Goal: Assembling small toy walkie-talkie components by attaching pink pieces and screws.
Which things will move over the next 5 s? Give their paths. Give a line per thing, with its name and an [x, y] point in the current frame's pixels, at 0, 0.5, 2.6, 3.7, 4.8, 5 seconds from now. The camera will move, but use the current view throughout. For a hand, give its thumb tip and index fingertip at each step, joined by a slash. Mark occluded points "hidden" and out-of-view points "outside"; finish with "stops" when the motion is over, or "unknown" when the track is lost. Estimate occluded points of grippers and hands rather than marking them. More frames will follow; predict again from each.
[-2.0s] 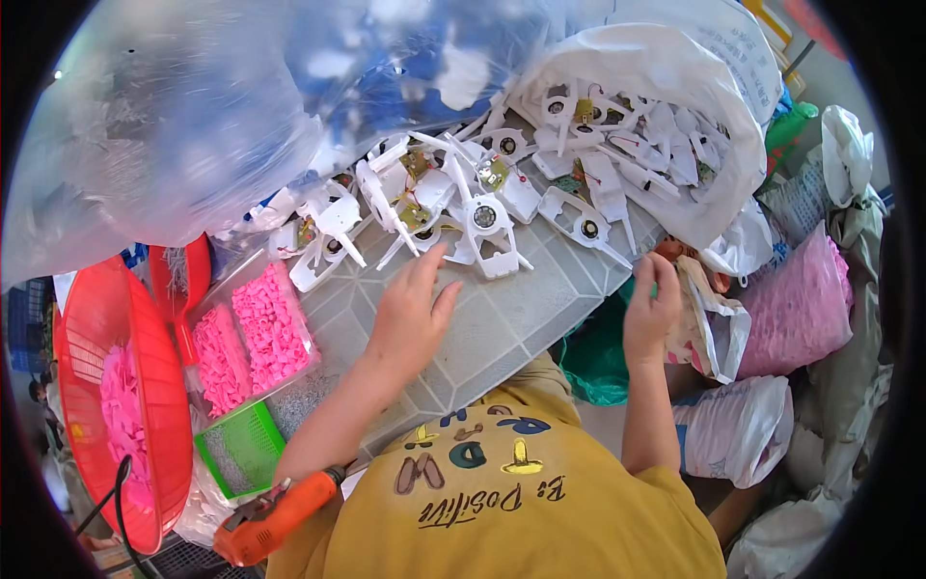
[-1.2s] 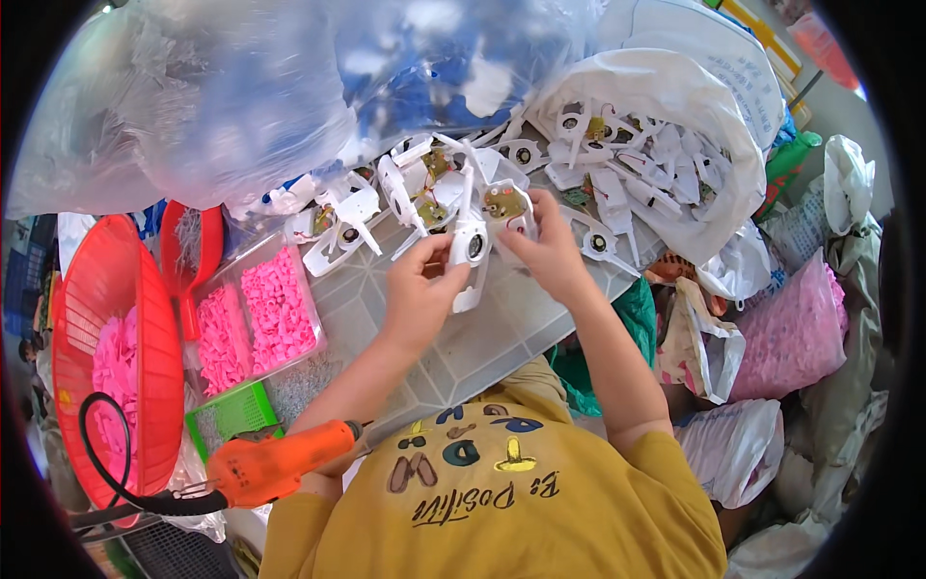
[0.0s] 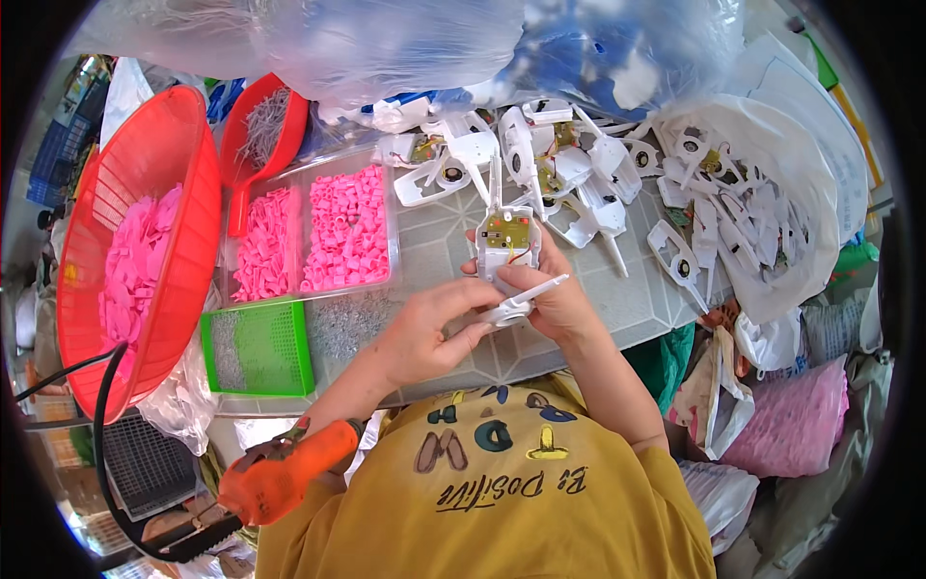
white walkie-talkie shell with circuit board: [508, 243] [476, 265] [463, 277] [463, 279] [473, 266] [480, 263]
white walkie-talkie cover with speaker: [509, 308] [477, 332] [459, 343] [455, 346] [465, 336] [473, 333]
small pink knob: hidden hidden [452, 245] [467, 250] [485, 228] [495, 227]
left hand: [482, 326]/[498, 298] [408, 245]/[405, 231] [443, 239]/[451, 227] [459, 242]/[461, 228] [270, 241]/[264, 239] [321, 229]/[314, 207]
right hand: [501, 269]/[498, 215] [478, 286]/[464, 243] [462, 303]/[451, 259] [461, 302]/[452, 257] [478, 292]/[465, 246] [484, 289]/[470, 245]

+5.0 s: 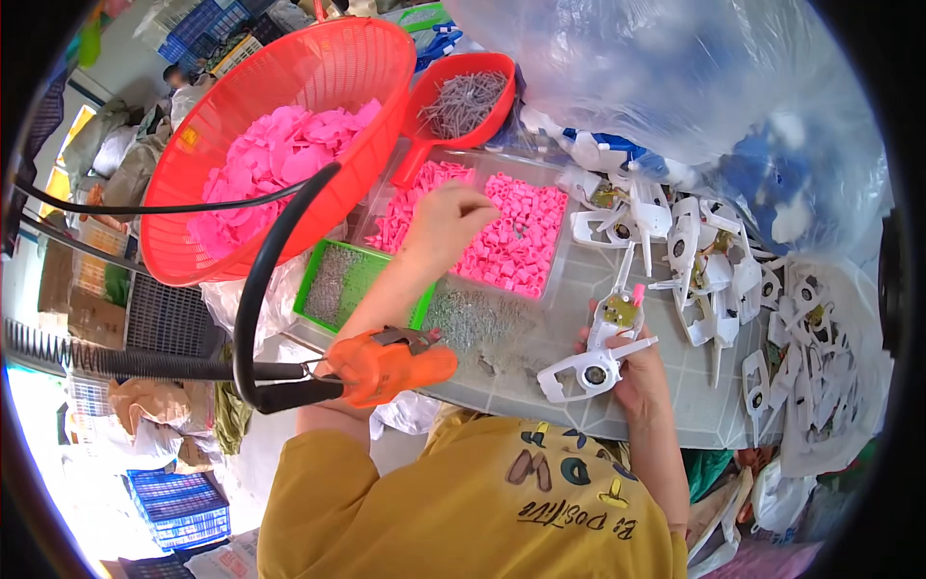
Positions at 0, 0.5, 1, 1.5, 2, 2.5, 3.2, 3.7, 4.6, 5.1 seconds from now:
white walkie-talkie shell with circuit board: [616, 320] [615, 313] [618, 315] [619, 317] [623, 321] [625, 319] [623, 321] [642, 315] [641, 320] [632, 314]
white walkie-talkie cover with speaker: [582, 376] [581, 368] [582, 371] [580, 373] [582, 376] [585, 372] [582, 371] [604, 363] [609, 324] [604, 318]
small pink knob: [638, 294] [638, 286] [638, 287] [641, 290] [648, 301] [647, 293] [645, 294] [666, 294] [661, 295] [642, 286]
pink oblong side button: hidden [589, 284] [596, 306] [599, 299] [607, 301] [609, 299] [618, 299] [624, 299] [627, 299] hidden
left hand: [489, 222]/[490, 198] [581, 293]/[585, 284] [588, 310]/[595, 305] [593, 306]/[594, 300] [599, 310]/[600, 299] [602, 309]/[611, 291] [611, 301]/[615, 292] [600, 381]/[615, 314] [606, 350]/[607, 294] [599, 334]/[605, 293]
right hand: [608, 343]/[609, 299] [608, 331]/[607, 293] [609, 336]/[610, 294] [606, 337]/[614, 292] [608, 340]/[625, 288] [612, 340]/[615, 300] [609, 337]/[613, 301] [622, 336]/[628, 296] [637, 323]/[649, 291] [621, 315]/[637, 290]

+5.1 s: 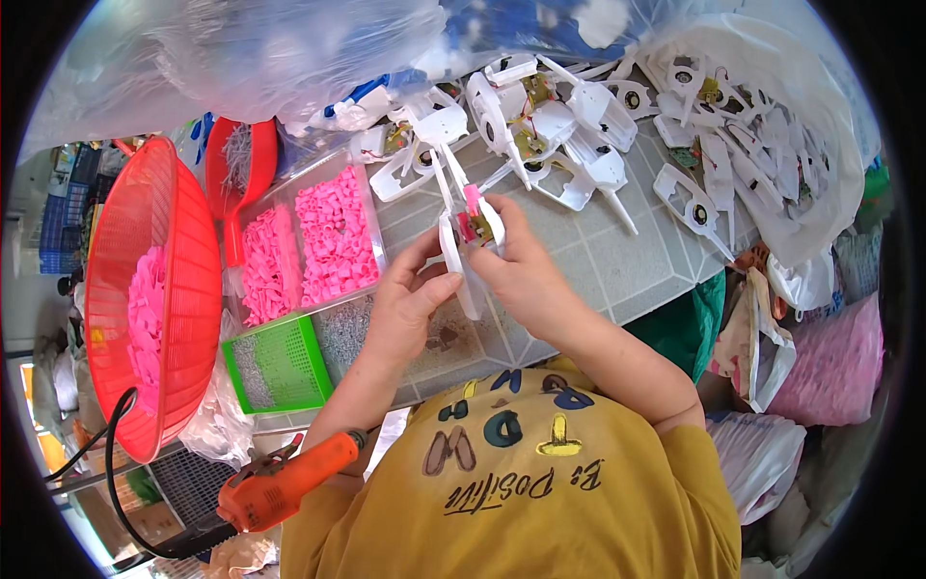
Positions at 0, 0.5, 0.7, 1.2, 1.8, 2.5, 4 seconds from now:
white walkie-talkie shell with circuit board: [482, 232] [474, 233] [472, 235] [479, 234] [489, 249] [495, 254] [500, 251]
white walkie-talkie cover with speaker: [454, 256] [449, 258] [450, 258] [460, 256] [469, 264] [472, 264] [505, 269]
small pink knob: [472, 198] [458, 204] [457, 206] [463, 203] [475, 217] [485, 221] [540, 232]
left hand: [453, 277]/[446, 230] [449, 282]/[443, 232] [450, 283]/[444, 233] [457, 278]/[448, 234] [471, 293]/[457, 238] [476, 293]/[458, 236] [495, 303]/[466, 270]
right hand: [464, 243]/[476, 204] [464, 251]/[473, 209] [463, 251]/[474, 210] [465, 242]/[469, 212] [485, 255]/[474, 221] [496, 257]/[478, 224] [531, 251]/[502, 215]

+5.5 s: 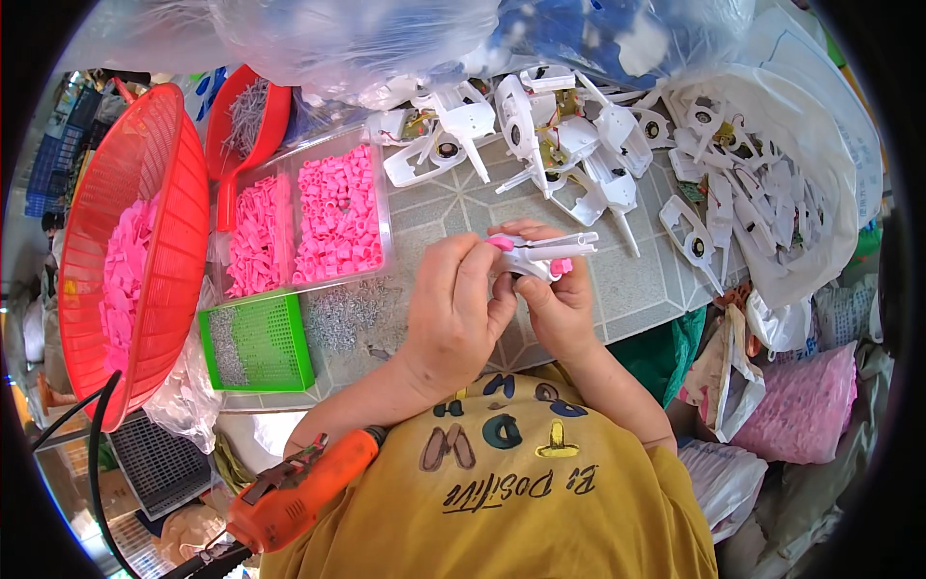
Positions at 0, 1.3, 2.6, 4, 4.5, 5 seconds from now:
white walkie-talkie shell with circuit board: [521, 246] [518, 249] [507, 266] [525, 247] [520, 244] [518, 244]
white walkie-talkie cover with speaker: [530, 265] [527, 269] [511, 280] [527, 266] [522, 268] [520, 269]
pink oblong side button: [501, 243] [499, 249] [494, 269] [517, 261] [511, 257] [506, 255]
right hand: [521, 286]/[522, 236] [514, 287]/[514, 241] [533, 284]/[515, 241] [531, 248]/[532, 229] [531, 248]/[530, 225] [528, 256]/[531, 224]

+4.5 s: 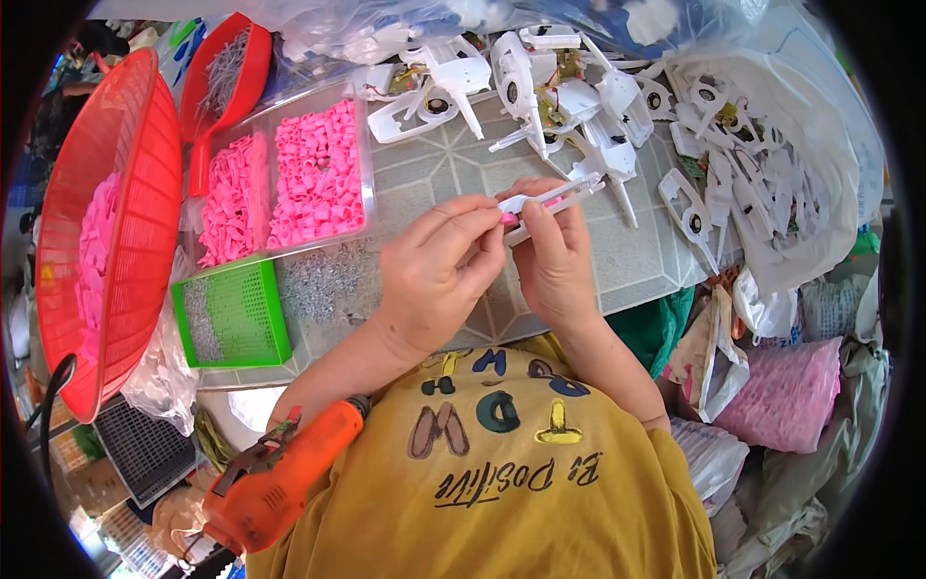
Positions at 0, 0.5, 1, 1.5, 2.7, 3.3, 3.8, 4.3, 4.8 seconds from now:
white walkie-talkie shell with circuit board: [518, 206] [515, 205] [517, 210] [517, 217] [518, 243] [513, 236] [518, 239] [527, 231] [530, 223]
white walkie-talkie cover with speaker: [519, 232] [517, 233] [526, 229] [526, 236] [521, 255] [519, 253] [527, 254] [536, 249] [529, 246]
small pink knob: hidden hidden [555, 214] [558, 212] [561, 214] [572, 216] [571, 206] [581, 212] [571, 218]
pink oblong side button: [509, 219] [503, 216] [503, 220] [493, 226] [491, 226] [486, 215] [479, 244] [505, 244] [519, 233]
left hand: [490, 228]/[494, 212] [495, 226]/[493, 208] [495, 229]/[490, 213] [495, 239]/[488, 215] [500, 240]/[494, 217] [475, 228]/[477, 207] [482, 254]/[491, 231] [491, 253]/[502, 237] [502, 246]/[508, 228]
right hand: [530, 210]/[529, 186] [526, 219]/[529, 185] [519, 243]/[529, 187] [524, 241]/[530, 192] [520, 229]/[527, 192] [541, 246]/[537, 197] [556, 230]/[544, 191] [561, 221]/[550, 201] [547, 224]/[541, 207]

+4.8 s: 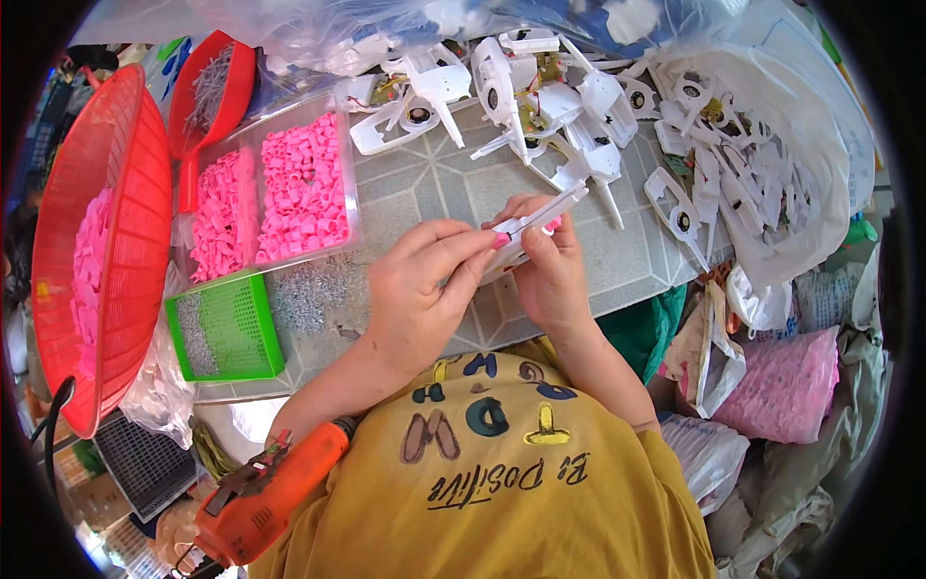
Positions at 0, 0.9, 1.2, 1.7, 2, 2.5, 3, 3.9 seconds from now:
white walkie-talkie shell with circuit board: [512, 229] [509, 228] [508, 226] [510, 228] [510, 231] [510, 231] [506, 230] [508, 254]
right hand: [529, 229]/[523, 213] [520, 228]/[518, 214] [526, 222]/[517, 210] [526, 228]/[522, 214] [526, 233]/[527, 215] [531, 243]/[520, 220] [511, 259]/[513, 208] [550, 232]/[527, 204]

